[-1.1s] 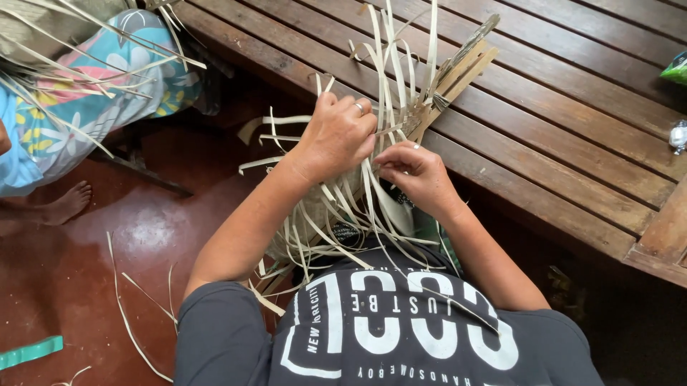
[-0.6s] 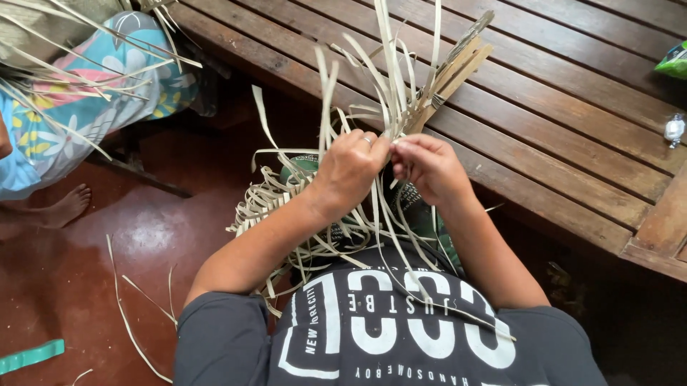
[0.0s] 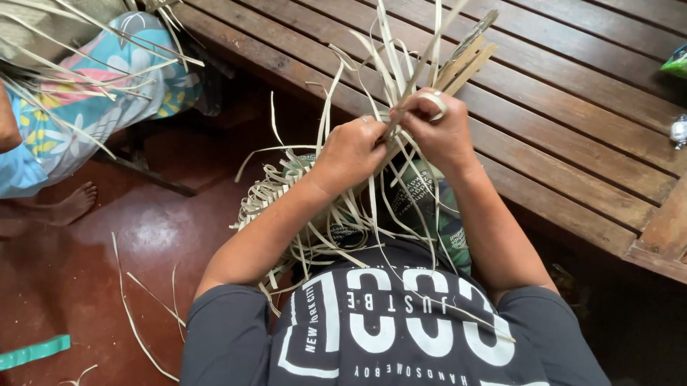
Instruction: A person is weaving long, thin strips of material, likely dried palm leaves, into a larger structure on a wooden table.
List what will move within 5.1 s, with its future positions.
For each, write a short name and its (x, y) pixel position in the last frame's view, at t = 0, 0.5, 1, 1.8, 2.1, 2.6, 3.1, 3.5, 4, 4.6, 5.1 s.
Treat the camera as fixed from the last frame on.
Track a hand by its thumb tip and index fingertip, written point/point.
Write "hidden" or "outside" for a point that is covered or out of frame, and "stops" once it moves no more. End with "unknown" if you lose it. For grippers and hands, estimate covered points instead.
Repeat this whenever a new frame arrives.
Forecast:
woven palm-leaf piece with loose strips: (335, 182) (338, 176) (338, 178) (334, 176) (338, 178) (341, 174) (339, 174) (343, 172) stops
left hand: (385, 144)/(383, 142) (382, 138)/(382, 139) (389, 140)/(384, 138) (385, 135)/(384, 139) (391, 134)/(384, 136) (395, 129)/(385, 129) (394, 133)/(389, 136) (396, 126)/(390, 127) (400, 126)/(397, 129) (401, 125)/(396, 126) (409, 125)/(407, 131)
right hand: (392, 116)/(397, 114) (413, 133)/(418, 133) (423, 107)/(423, 109) (400, 165)/(404, 156) (396, 149)/(399, 147) (401, 106)/(410, 98) (410, 131)/(416, 136) (413, 133)/(421, 134) (449, 98)/(453, 76) (431, 107)/(439, 100) (565, 117)/(491, 151)

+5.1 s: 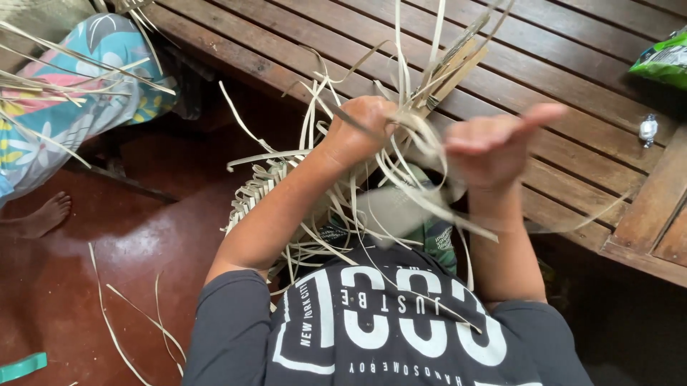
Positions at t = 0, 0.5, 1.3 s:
woven palm-leaf piece with loose strips: (335, 177) (336, 177) (324, 188)
left hand: (395, 128)/(393, 134) (376, 77)/(374, 102) (339, 137)/(333, 137)
right hand: (547, 122)/(478, 156) (394, 113)/(392, 104) (376, 130)/(379, 122)

